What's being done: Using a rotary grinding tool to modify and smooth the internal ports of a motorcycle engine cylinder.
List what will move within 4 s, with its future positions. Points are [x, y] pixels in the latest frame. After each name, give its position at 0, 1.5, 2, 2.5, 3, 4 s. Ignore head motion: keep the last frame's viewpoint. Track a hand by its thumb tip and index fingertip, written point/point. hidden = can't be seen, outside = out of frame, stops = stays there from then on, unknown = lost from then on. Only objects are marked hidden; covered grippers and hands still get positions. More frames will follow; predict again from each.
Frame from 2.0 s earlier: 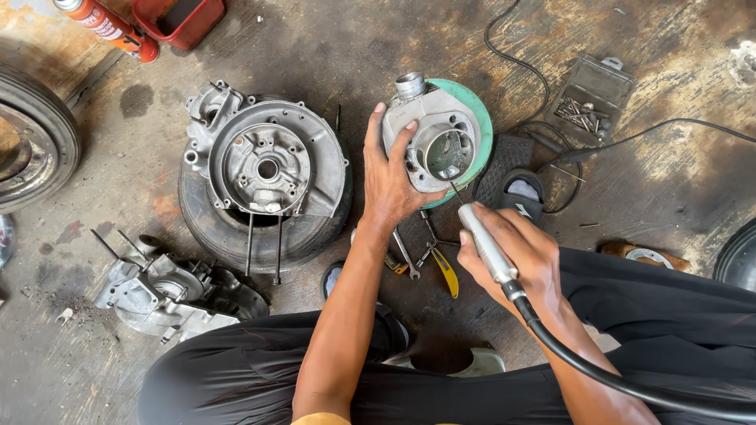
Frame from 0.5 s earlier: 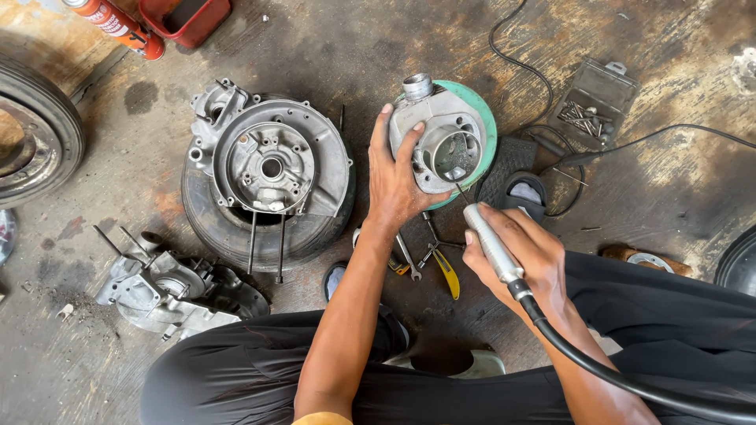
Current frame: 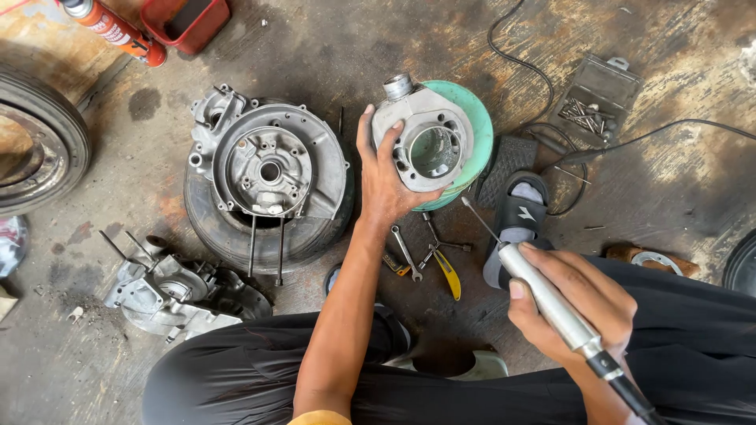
silver rotary grinder with flexible shaft: [547, 297] [567, 255] [546, 257] [540, 264] [534, 264] [527, 265]
left hand: [448, 187]/[400, 125] [422, 160]/[404, 117] [432, 140]/[401, 117] [437, 137]/[397, 99] [441, 147]/[390, 74] [434, 154]/[397, 79]
right hand: [512, 282]/[531, 244] [538, 245]/[541, 221] [519, 246]/[519, 224] [509, 249]/[512, 226] [503, 246]/[507, 224] [500, 247]/[501, 227]

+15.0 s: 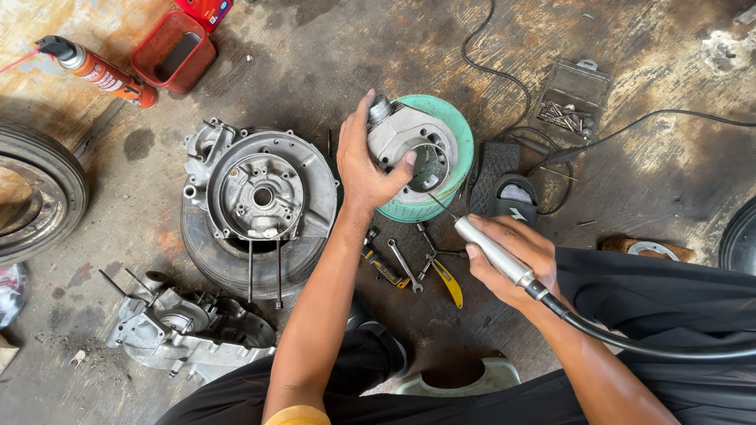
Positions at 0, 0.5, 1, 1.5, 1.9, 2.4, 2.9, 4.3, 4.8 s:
silver rotary grinder with flexible shaft: [493, 250] [491, 251] [489, 251] [485, 252] [480, 256] [476, 255] [472, 251] [473, 245] [471, 243]
right hand: [470, 242]/[468, 222] [467, 241]/[467, 222] [464, 242]/[465, 222] [456, 244]/[461, 222] [455, 246]/[459, 222] [449, 246]/[457, 220] [447, 241]/[453, 218] [446, 233]/[451, 210] [443, 232]/[451, 209]

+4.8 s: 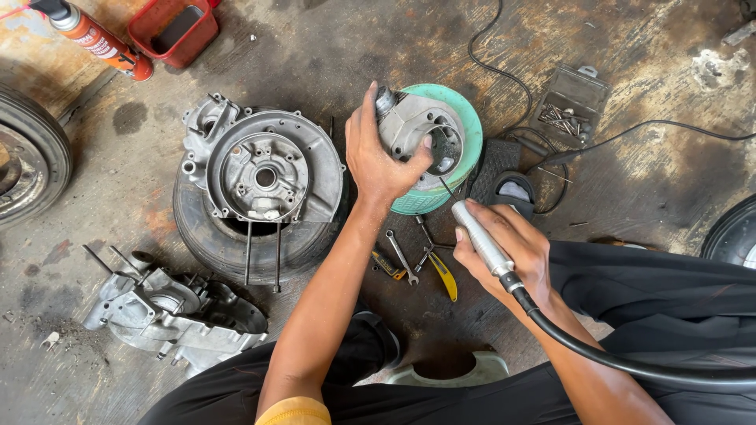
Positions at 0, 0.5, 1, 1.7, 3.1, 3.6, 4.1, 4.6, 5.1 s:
silver rotary grinder with flexible shaft: [483, 238] [481, 237] [482, 237] [483, 237] [513, 268] [505, 245] [494, 237] stops
right hand: [455, 227]/[464, 204] [456, 226]/[462, 203] [453, 228]/[462, 203] [457, 227]/[464, 204] [485, 253]/[497, 223] [474, 232]/[483, 212] [468, 225]/[473, 205] [471, 235]/[477, 201] [472, 233]/[477, 201]

